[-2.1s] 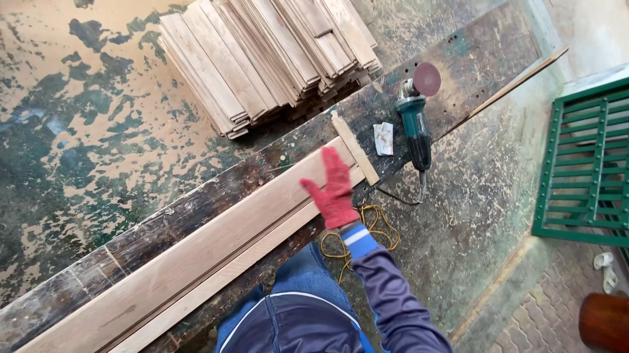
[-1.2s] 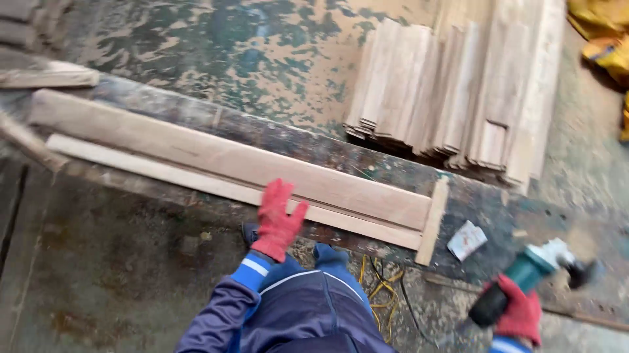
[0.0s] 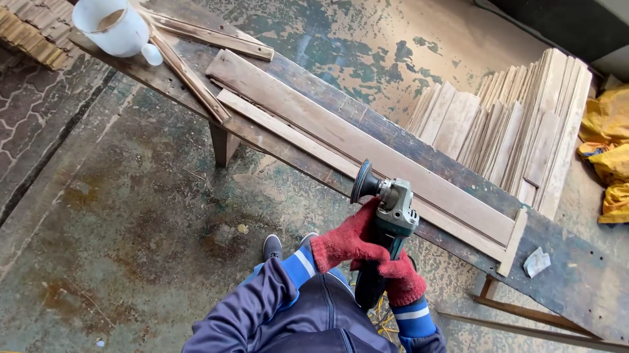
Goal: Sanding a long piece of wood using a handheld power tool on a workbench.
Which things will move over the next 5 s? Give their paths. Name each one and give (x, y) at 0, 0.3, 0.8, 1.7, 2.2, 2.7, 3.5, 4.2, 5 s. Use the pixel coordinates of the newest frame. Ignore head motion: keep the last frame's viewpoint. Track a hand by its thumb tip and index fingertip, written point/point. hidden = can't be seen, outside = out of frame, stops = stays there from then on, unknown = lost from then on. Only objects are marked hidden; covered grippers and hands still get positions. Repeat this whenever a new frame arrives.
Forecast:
teal angle grinder with sanding disc: (387, 235) (398, 233) (414, 233) (332, 165) (296, 141) (334, 167) (300, 151) (264, 138) (317, 164)
left hand: (393, 254)/(393, 194) (396, 244)/(395, 206) (412, 224)/(417, 217) (346, 188)/(348, 182) (317, 180)/(317, 173) (353, 202)/(347, 188) (323, 183)/(321, 175) (283, 164)/(290, 161) (338, 199)/(338, 189)
right hand: (383, 270)/(369, 239) (391, 270)/(380, 240) (393, 257)/(396, 243) (318, 215)/(328, 204) (275, 183)/(296, 181) (308, 203)/(327, 204) (285, 192)/(302, 190) unknown

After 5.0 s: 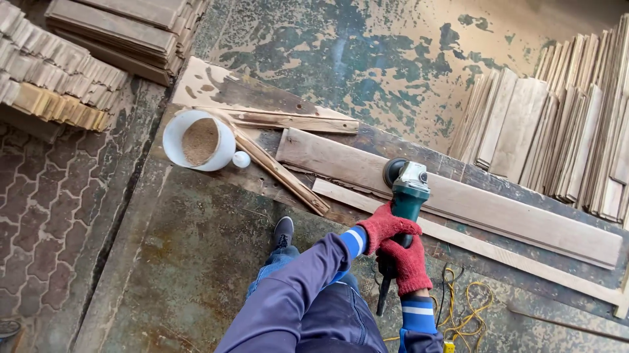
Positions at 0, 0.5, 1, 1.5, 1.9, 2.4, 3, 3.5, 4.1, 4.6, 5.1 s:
teal angle grinder with sanding disc: (406, 205) (367, 188) (320, 167) (405, 201) (402, 202) (385, 186) (386, 199) (320, 192) (414, 213) (379, 214) (313, 193)
left hand: (425, 233)/(408, 212) (386, 209)/(371, 195) (344, 182)/(330, 173) (421, 226)/(408, 203) (418, 228)/(403, 207) (404, 210)/(388, 196) (406, 218)/(389, 204) (344, 208)/(330, 201) (430, 239)/(414, 216) (399, 239)/(384, 220) (335, 208)/(320, 203)
right hand: (373, 242)/(391, 237) (344, 232)/(361, 224) (305, 212)/(321, 198) (367, 236)/(386, 232) (367, 243)/(385, 238) (367, 230)/(381, 220) (367, 243)/(383, 233) (300, 240)/(316, 214) (382, 254)/(400, 246) (361, 256)/(376, 249) (292, 241)/(308, 213)

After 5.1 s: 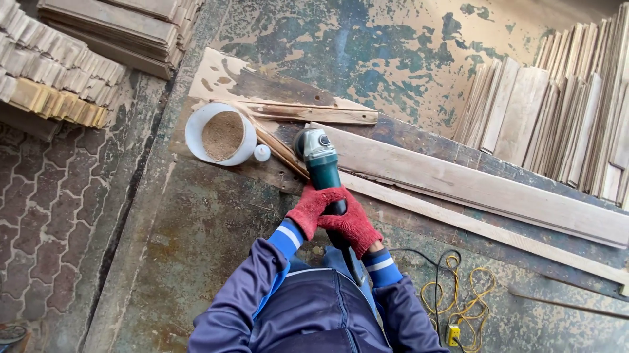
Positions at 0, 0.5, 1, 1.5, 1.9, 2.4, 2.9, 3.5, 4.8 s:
teal angle grinder with sanding disc: (325, 175) (412, 179) (424, 183) (352, 166) (334, 165) (430, 190) (386, 175) (364, 180) (438, 199)
left hand: (347, 189)/(329, 185) (429, 199)/(412, 187) (445, 205)/(421, 189) (366, 177)/(359, 175) (354, 179)/(336, 174) (446, 215)/(427, 195) (406, 197)/(389, 184) (382, 194)/(368, 186) (451, 222)/(439, 209)
right hand: (309, 221)/(322, 193) (398, 218)/(410, 210) (407, 222)/(419, 215) (333, 211)/(350, 194) (320, 209)/(333, 182) (400, 226)/(414, 220) (367, 219)/(382, 209) (352, 224)/(364, 207) (418, 237)/(419, 229)

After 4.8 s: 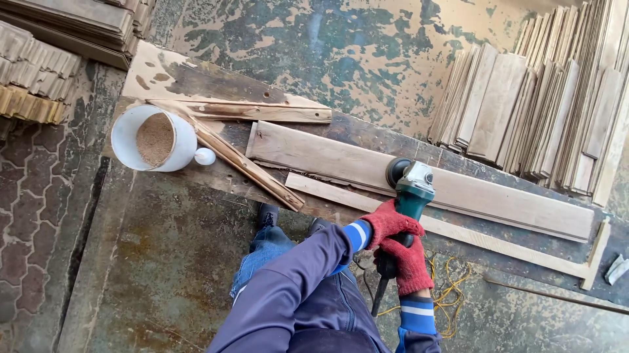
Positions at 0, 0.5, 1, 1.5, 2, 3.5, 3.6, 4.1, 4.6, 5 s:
teal angle grinder with sanding disc: (409, 205) (328, 170) (300, 168) (413, 201) (422, 209) (385, 197) (386, 197) (319, 175) (306, 171) (365, 190)
left hand: (418, 231)/(410, 215) (351, 191)/(337, 182) (308, 172)/(315, 179) (429, 226)/(414, 208) (440, 236)/(423, 214) (403, 221)/(391, 204) (402, 222)/(392, 205) (339, 192)/(330, 183) (326, 186)/(321, 177) (376, 214)/(372, 199)
right hand: (385, 244)/(389, 234) (314, 220)/(329, 204) (281, 221)/(294, 191) (383, 242)/(397, 233) (394, 250)/(406, 240) (356, 245)/(370, 234) (360, 243)/(371, 234) (306, 224)/(318, 202) (295, 223)/(309, 205) (348, 236)/(353, 224)

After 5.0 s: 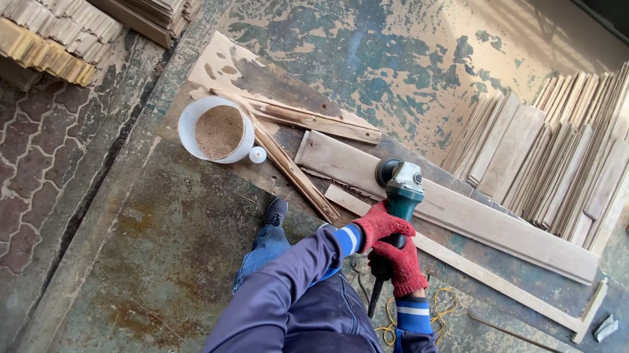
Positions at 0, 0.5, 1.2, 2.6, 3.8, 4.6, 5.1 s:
teal angle grinder with sanding disc: (400, 207) (363, 191) (361, 195) (338, 186) (408, 233) (359, 215) (323, 192)
left hand: (409, 231)/(403, 216) (379, 211)/(367, 199) (374, 214)/(361, 205) (354, 200)/(349, 201) (418, 259)/(409, 242) (368, 235)/(365, 222) (336, 213)/(337, 209)
right hand: (378, 247)/(382, 237) (343, 232)/(356, 225) (337, 237)/(352, 214) (319, 234)/(331, 207) (384, 272)/(387, 260) (336, 257)/(348, 247) (299, 242)/(315, 215)

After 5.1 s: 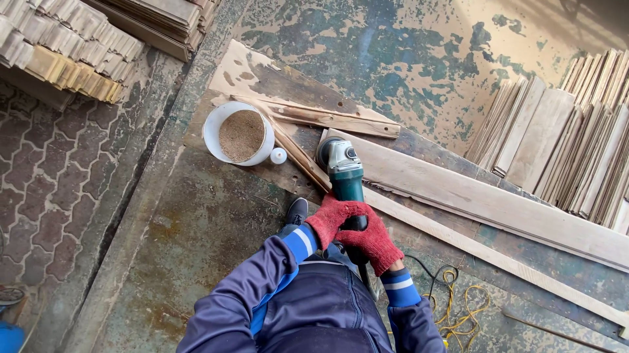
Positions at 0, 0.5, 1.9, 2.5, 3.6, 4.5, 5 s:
teal angle grinder with sanding disc: (348, 186) (411, 196) (435, 220) (492, 307) (457, 267) (444, 209) (475, 223)
long wide wooden plank: (482, 199) (482, 199) (482, 199) (477, 204) (489, 220) (485, 202) (485, 202)
left hand: (363, 205)/(363, 201) (428, 221)/(412, 202) (391, 227)/(387, 206) (417, 211)/(439, 177) (299, 156)/(297, 143) (465, 231)/(440, 218) (489, 244)/(465, 233)
right hand: (330, 237)/(342, 209) (391, 235)/(401, 227) (404, 244)/(415, 234) (465, 326)/(470, 308) (427, 300)/(429, 275) (432, 253)/(443, 238) (465, 262)/(474, 251)

